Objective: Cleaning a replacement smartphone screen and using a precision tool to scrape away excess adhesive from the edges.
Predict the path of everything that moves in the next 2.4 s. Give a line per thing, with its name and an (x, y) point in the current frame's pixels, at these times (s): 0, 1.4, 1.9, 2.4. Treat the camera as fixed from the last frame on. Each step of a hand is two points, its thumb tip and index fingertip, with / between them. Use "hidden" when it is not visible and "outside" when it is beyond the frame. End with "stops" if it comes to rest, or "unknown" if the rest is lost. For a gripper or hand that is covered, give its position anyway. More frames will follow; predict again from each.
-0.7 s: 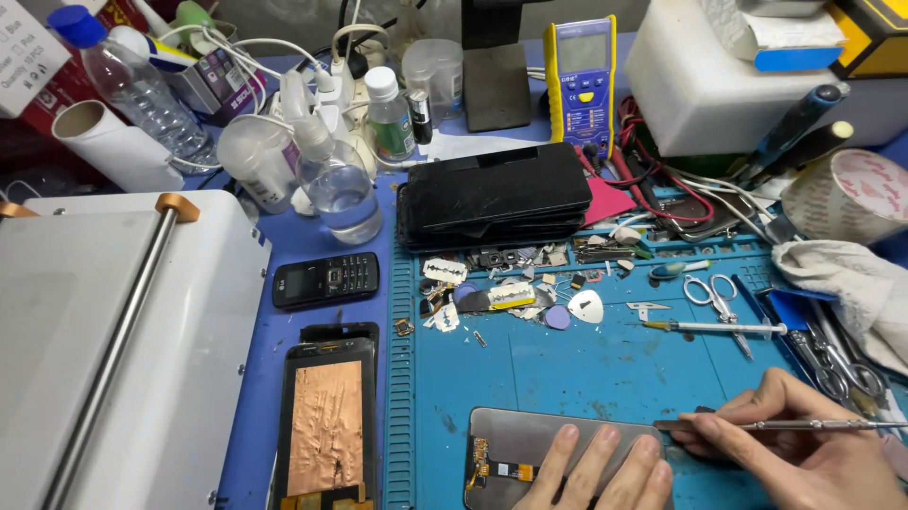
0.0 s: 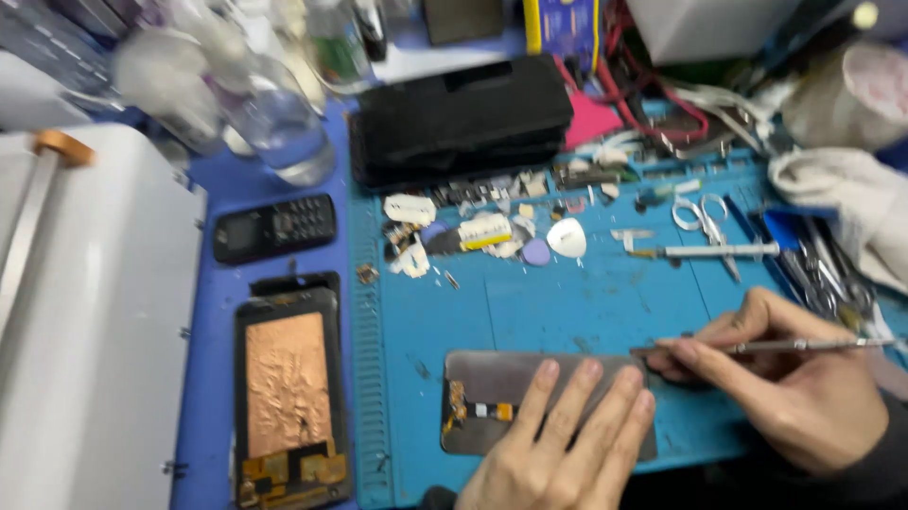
metal precision scraper knife: (766, 346) (851, 390) (879, 429) (859, 402)
left hand: (620, 434)/(642, 395) (638, 444)/(657, 392) stops
right hand: (690, 362)/(732, 366) (770, 390)/(742, 388) (805, 412)/(777, 401) (773, 400)/(750, 398)

